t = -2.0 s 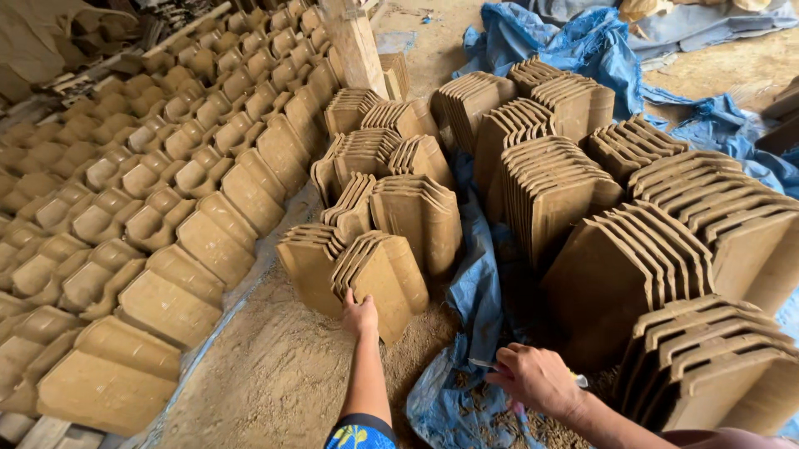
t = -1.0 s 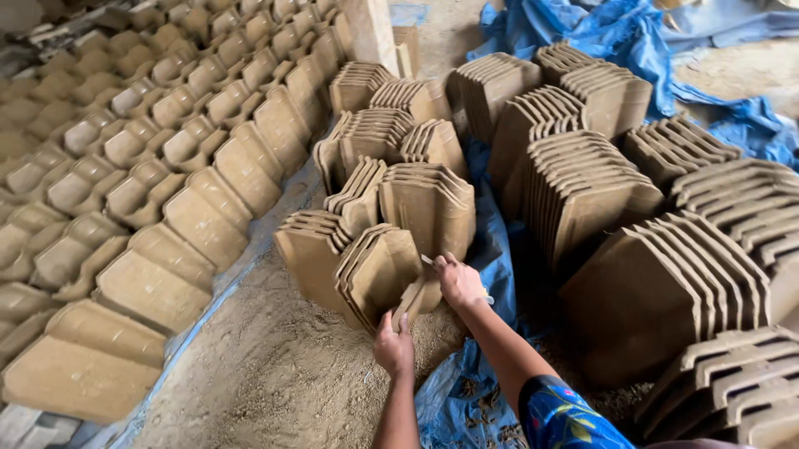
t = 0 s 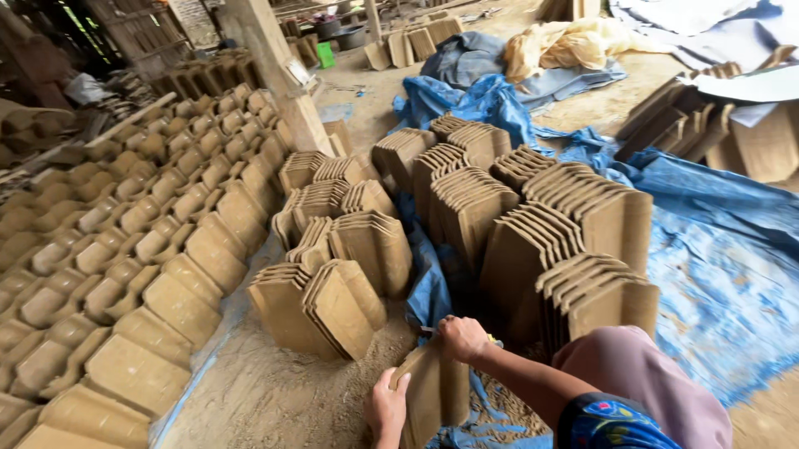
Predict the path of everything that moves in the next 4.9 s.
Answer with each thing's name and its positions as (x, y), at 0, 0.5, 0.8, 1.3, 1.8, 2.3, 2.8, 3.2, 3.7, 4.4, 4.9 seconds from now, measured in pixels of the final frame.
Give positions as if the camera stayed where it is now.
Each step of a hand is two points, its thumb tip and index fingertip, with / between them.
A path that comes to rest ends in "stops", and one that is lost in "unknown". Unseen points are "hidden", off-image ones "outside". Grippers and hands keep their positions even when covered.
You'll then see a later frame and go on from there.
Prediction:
tan clay roof tile: (431, 384) (438, 379) (445, 383) (444, 388) (448, 388) (454, 386) (460, 385) (444, 390) (452, 390) (452, 386) (451, 382)
small trimming knife: (431, 329) (432, 359) (433, 381) (439, 361) (455, 342) (459, 334) (485, 324) (431, 371) (452, 341) (472, 334) (465, 336)
left hand: (408, 376)/(398, 371) (426, 383)/(418, 361) (430, 389)/(421, 366) (428, 391)/(417, 367) (427, 396)/(416, 371) (436, 392)/(424, 369) (444, 396)/(431, 373) (430, 394)/(417, 372) (438, 397)/(425, 375) (434, 396)/(421, 375) (429, 397)/(415, 376)
right hand: (444, 340)/(446, 336) (442, 383)/(448, 383) (454, 395)/(450, 388) (459, 377)/(453, 373) (470, 354)/(469, 354) (474, 345)/(473, 346) (496, 338)/(494, 339) (448, 373)/(447, 375) (469, 351)/(467, 352) (479, 349)/(480, 351) (484, 357)/(489, 367)

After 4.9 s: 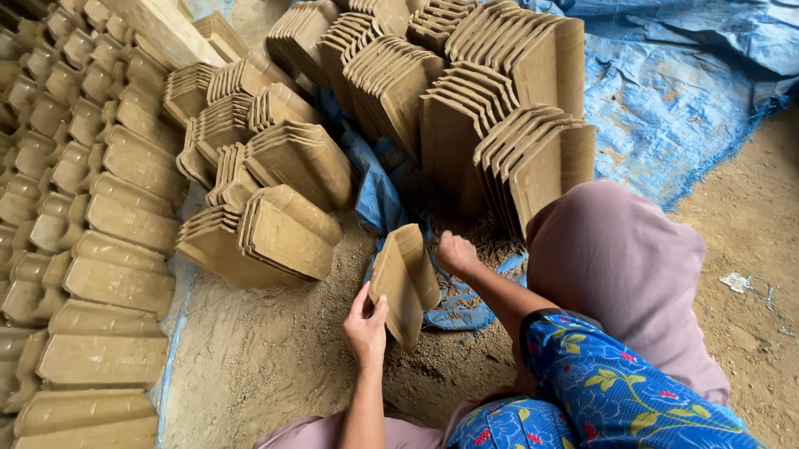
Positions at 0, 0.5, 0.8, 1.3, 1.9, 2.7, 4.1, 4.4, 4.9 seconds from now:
tan clay roof tile: (404, 282) (405, 281) (402, 286) (398, 286) (399, 273) (394, 269) (394, 292) (398, 292) (402, 289)
small trimming knife: (412, 231) (405, 237) (403, 245) (399, 251) (380, 269) (369, 283) hidden (418, 274) (423, 264)
left hand: (385, 302)/(367, 286) (395, 293)/(374, 277) (396, 293)/(375, 278) (392, 290)/(372, 275) (376, 289)/(359, 274) (363, 294)/(351, 279) (365, 303)/(365, 284) (411, 286)/(392, 270) (411, 284)/(394, 282)
right hand: (437, 245)/(444, 253) (408, 237)/(404, 262) (403, 248)/(400, 269) (400, 251)/(401, 272) (379, 271)/(387, 293) (370, 291)/(389, 295) (440, 276)/(437, 277) (434, 284)/(430, 285) (440, 269)/(438, 274)

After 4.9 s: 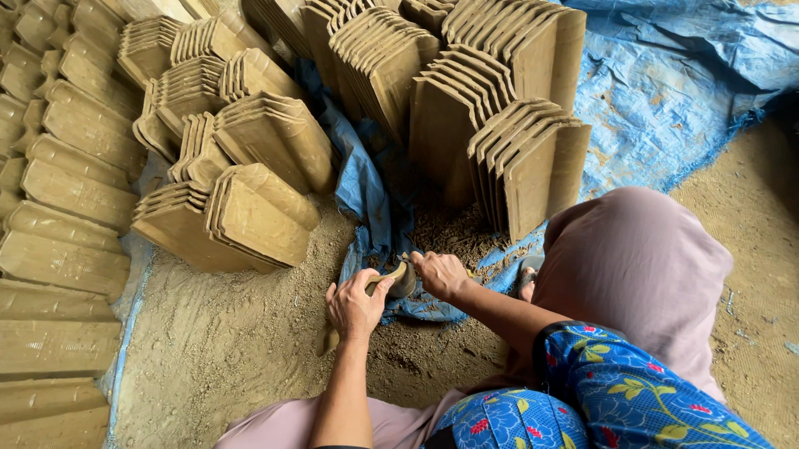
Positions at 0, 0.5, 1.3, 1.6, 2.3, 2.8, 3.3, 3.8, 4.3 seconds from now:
tan clay roof tile: (385, 284) (391, 280) (388, 284) (389, 283) (392, 282) (388, 281) (387, 283) (362, 295) (364, 287)
small trimming knife: (407, 258) (403, 250) (397, 271) (398, 266) stops
left hand: (394, 280)/(376, 278) (393, 277)/(376, 276) (392, 276)/(375, 276) (394, 275)/(377, 277) (394, 283)/(377, 281) (393, 279)/(375, 277) (381, 291)/(367, 277) (345, 291)/(343, 281) (370, 295)/(323, 277)
right hand: (424, 265)/(422, 269) (414, 259)/(413, 262) (417, 284)/(410, 281) (418, 276)/(410, 272) (427, 262)/(424, 264) (421, 284)/(415, 284) (436, 278)/(436, 281) (404, 264)/(408, 270) (413, 278)/(409, 276)

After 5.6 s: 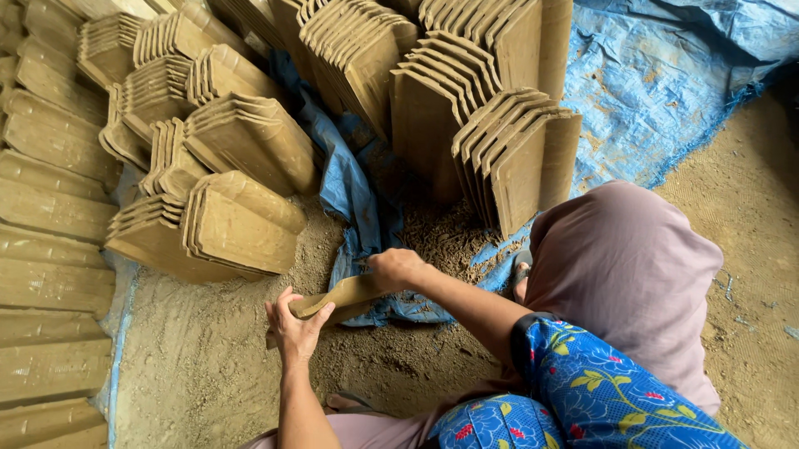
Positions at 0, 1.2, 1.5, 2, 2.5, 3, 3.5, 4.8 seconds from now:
tan clay roof tile: (343, 299) (349, 291) (345, 291) (343, 297) (346, 298) (358, 300) (377, 322) (369, 308)
small trimming knife: (366, 261) (371, 261) (360, 267) (345, 266) (353, 267) hidden hidden (365, 282)
left hand: (334, 307)/(300, 300) (323, 283)/(296, 300) (325, 283)/(299, 303) (324, 285)/(298, 304) (338, 293)/(306, 296) (356, 307)/(323, 293) (324, 305)/(327, 310) (360, 304)/(358, 309)
right hand: (379, 272)/(375, 273) (376, 272)/(378, 276) (367, 283)/(364, 286) (357, 270)/(357, 279) (369, 279)/(370, 279) (453, 286)/(457, 287) (431, 308)/(437, 304) (390, 288)/(381, 284)

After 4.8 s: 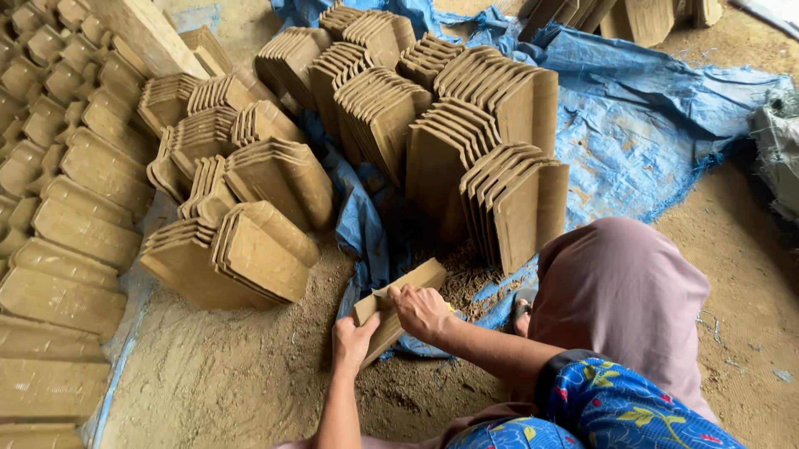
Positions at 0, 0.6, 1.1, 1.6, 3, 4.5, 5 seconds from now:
tan clay roof tile: (387, 319) (396, 310) (388, 311) (395, 305) (383, 313) (369, 324) (366, 321)
small trimming knife: (385, 296) (435, 264) (404, 277) (376, 303) (395, 283) (418, 281) (432, 286)
left hand: (380, 314)/(377, 321) (375, 314)/(370, 320) (377, 313)/(373, 318) (390, 321)/(380, 326) (356, 296)/(373, 307) (315, 318)/(317, 342) (311, 316)/(313, 340)
right hand: (407, 302)/(398, 299) (454, 273)/(446, 270) (410, 279)/(412, 296) (380, 305)/(392, 321) (399, 287)/(395, 311) (431, 282)/(427, 296) (444, 296)/(446, 298)

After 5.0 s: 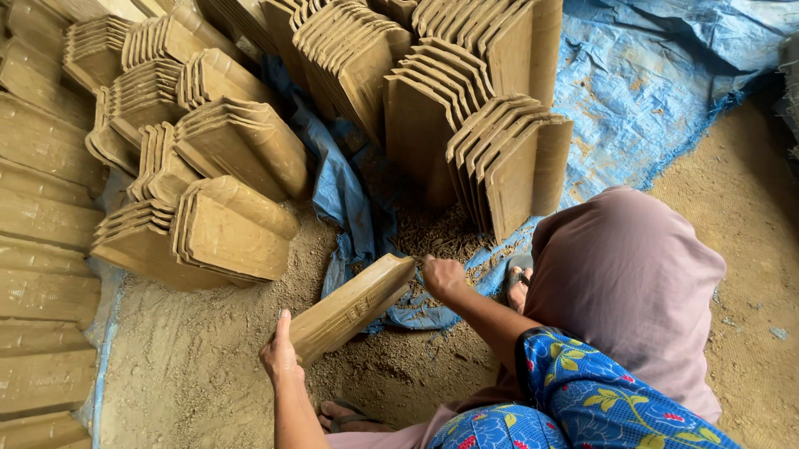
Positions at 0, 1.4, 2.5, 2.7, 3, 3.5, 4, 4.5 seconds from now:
tan clay roof tile: (348, 309) (365, 308) (372, 282) (371, 281) (374, 290) (375, 297) (379, 296) (388, 290)
small trimming knife: (419, 259) (417, 278) (353, 301) (356, 298) (362, 289) (363, 283) (379, 248) (392, 224)
left hand: (286, 311)/(292, 334) (330, 314)/(331, 325) (360, 300)/(355, 293) (361, 298)/(355, 301) (367, 296)/(359, 297) (363, 296)/(352, 286) (371, 297)/(360, 285) (382, 298)/(373, 289)
right hand: (432, 270)/(435, 272) (365, 287)/(365, 292) (379, 307)/(375, 309) (382, 298)/(379, 302) (387, 290)/(384, 291) (383, 285)/(385, 286) (393, 253)/(398, 251) (406, 231)/(411, 234)

